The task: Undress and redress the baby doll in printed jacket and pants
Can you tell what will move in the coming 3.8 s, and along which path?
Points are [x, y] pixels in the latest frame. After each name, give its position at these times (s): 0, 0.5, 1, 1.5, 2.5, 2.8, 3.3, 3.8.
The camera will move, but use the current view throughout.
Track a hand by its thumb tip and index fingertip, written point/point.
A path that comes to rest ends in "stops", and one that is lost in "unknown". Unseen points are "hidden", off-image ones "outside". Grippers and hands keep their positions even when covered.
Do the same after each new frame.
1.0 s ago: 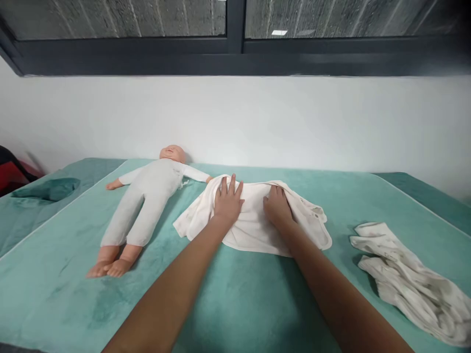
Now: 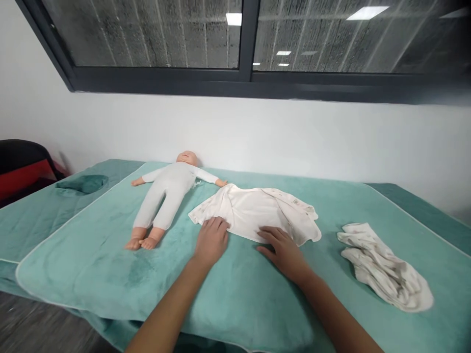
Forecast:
left hand: [224, 231]/[229, 230] [217, 237]/[220, 239] [196, 208]/[196, 208] [190, 200]/[192, 195] [196, 203]/[200, 199] [192, 203]/[197, 199] [193, 203]/[198, 201] [223, 244]/[235, 239]
right hand: [260, 244]/[258, 232] [271, 246]/[267, 248] [312, 212]/[315, 210] unknown

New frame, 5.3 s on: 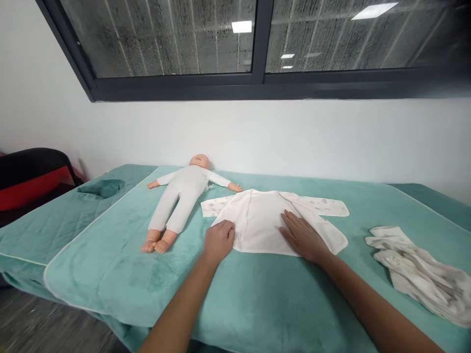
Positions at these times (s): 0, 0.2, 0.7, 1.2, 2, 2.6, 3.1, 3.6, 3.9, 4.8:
baby doll: [185, 186] [185, 186] [185, 186] [185, 186] [185, 186] [187, 187] [219, 183] [284, 209] [284, 209] [283, 216]
printed baby jacket: [269, 222] [269, 222] [272, 221] [269, 222] [273, 228] [273, 232] [273, 232] [273, 232] [273, 232] [254, 233]
left hand: [229, 229]/[234, 233] [229, 229]/[234, 233] [229, 227]/[235, 230] [228, 226]/[233, 229] [174, 211]/[179, 205] [175, 185]/[180, 189] [205, 180]/[210, 180] [281, 214]/[272, 207] [278, 212]/[273, 210] [242, 206]/[242, 206]
right hand: [282, 230]/[281, 216] [297, 254]/[294, 230] [327, 253]/[317, 252] [267, 217]/[270, 206] [239, 184]/[240, 190] [194, 165]/[198, 172] [220, 154]/[227, 165] [281, 177]/[280, 188] [279, 179]/[280, 187] [245, 193]/[245, 193]

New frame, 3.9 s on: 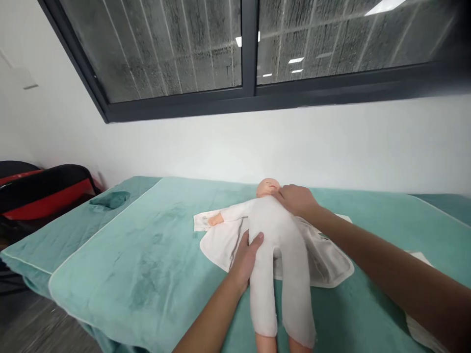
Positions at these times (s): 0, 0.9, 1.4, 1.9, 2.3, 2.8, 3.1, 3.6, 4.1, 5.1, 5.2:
baby doll: [274, 227] [270, 235] [273, 235] [275, 227] [275, 225] [265, 229] [268, 231] [268, 231] [268, 231] [264, 220] [264, 218]
printed baby jacket: [313, 250] [247, 246] [242, 243] [242, 241] [241, 240] [253, 234] [255, 232] [257, 227] [257, 227] [257, 227] [301, 246]
left hand: [262, 233]/[262, 229] [234, 221]/[234, 221] [223, 214]/[224, 217] [228, 214]/[225, 212] [229, 208]/[230, 210] [270, 200]/[271, 206] [255, 204]/[258, 206] [263, 218]/[259, 205] [263, 219]/[260, 206] [303, 221]/[310, 220] [300, 217]/[306, 216]
right hand: [271, 193]/[275, 201] [234, 209]/[236, 208] [238, 210]/[244, 211] [285, 203]/[286, 207] [290, 207]/[299, 206] [275, 214]/[285, 205] [284, 214]/[285, 220] [282, 215]/[286, 224] [282, 218]/[285, 225] [320, 214]/[318, 221] [332, 216]/[331, 220]

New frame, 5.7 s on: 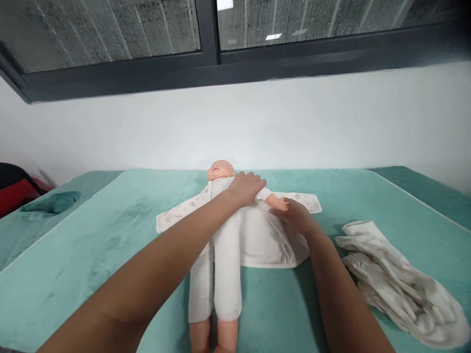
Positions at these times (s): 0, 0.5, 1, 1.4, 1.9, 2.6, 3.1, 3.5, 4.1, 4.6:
baby doll: [227, 227] [224, 233] [230, 225] [230, 225] [230, 225] [230, 225] [230, 225] [228, 220] [198, 201] [198, 201]
printed baby jacket: [258, 233] [259, 228] [256, 217] [233, 216] [230, 216] [223, 221] [225, 219] [223, 209] [209, 212] [209, 212]
printed baby pants: [399, 280] [399, 280] [399, 280] [399, 280] [399, 280] [399, 280] [399, 280] [399, 280] [399, 280] [330, 278]
left hand: [252, 193]/[259, 191] [249, 197]/[253, 195] [253, 186]/[262, 186] [232, 188]/[237, 188] [222, 210]/[216, 210] [193, 250]/[194, 258] [198, 217]/[203, 215] [212, 206]/[212, 198] [206, 204]/[207, 199] [206, 253]/[208, 241]
right hand: [276, 210]/[276, 206] [289, 191]/[291, 199] [271, 202]/[265, 186] [246, 226]/[237, 206] [240, 225]/[240, 232] [255, 230]/[256, 235] [257, 226]/[259, 229] [250, 199]/[251, 208] [305, 246]/[302, 231] [333, 271]/[328, 261]

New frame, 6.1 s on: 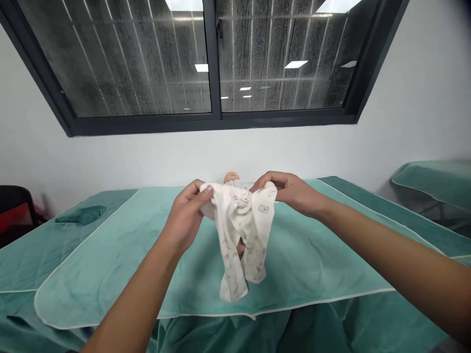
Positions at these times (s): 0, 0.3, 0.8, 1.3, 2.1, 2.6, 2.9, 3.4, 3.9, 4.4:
baby doll: [232, 178] [232, 178] [232, 178] [232, 178] [232, 178] [232, 178] [232, 178] [232, 178] [235, 187] [238, 193]
printed baby pants: [241, 230] [230, 235] [254, 239] [242, 246] [240, 247] [243, 257] [255, 270] [244, 265] [248, 239] [240, 231]
left hand: [213, 188]/[207, 200] [202, 178]/[205, 188] [252, 202]/[248, 209] [247, 196]/[254, 201] [241, 207]/[245, 205] [250, 231]/[250, 226] [251, 267]/[255, 262] [252, 236]/[253, 241] [253, 225]/[256, 220] [244, 207]/[243, 205]
right hand: [261, 198]/[257, 193] [256, 209]/[247, 194] [256, 205]/[264, 200] [251, 195]/[246, 200] [244, 232]/[236, 225] [253, 240]/[244, 238] [257, 239]/[246, 239] [262, 246]/[259, 240] unknown

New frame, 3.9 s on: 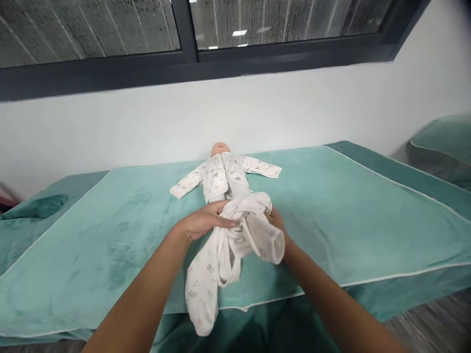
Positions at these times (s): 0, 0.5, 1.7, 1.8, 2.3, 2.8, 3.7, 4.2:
printed baby pants: [230, 247] [225, 225] [221, 208] [221, 211] [222, 209] [222, 205] [231, 220] [232, 240]
left hand: [239, 224]/[245, 213] [228, 192]/[229, 189] [216, 179]/[220, 178] [216, 180]/[218, 181] [221, 195]/[223, 194] [217, 184]/[223, 187] [220, 201]/[220, 200] [212, 245]/[212, 246]

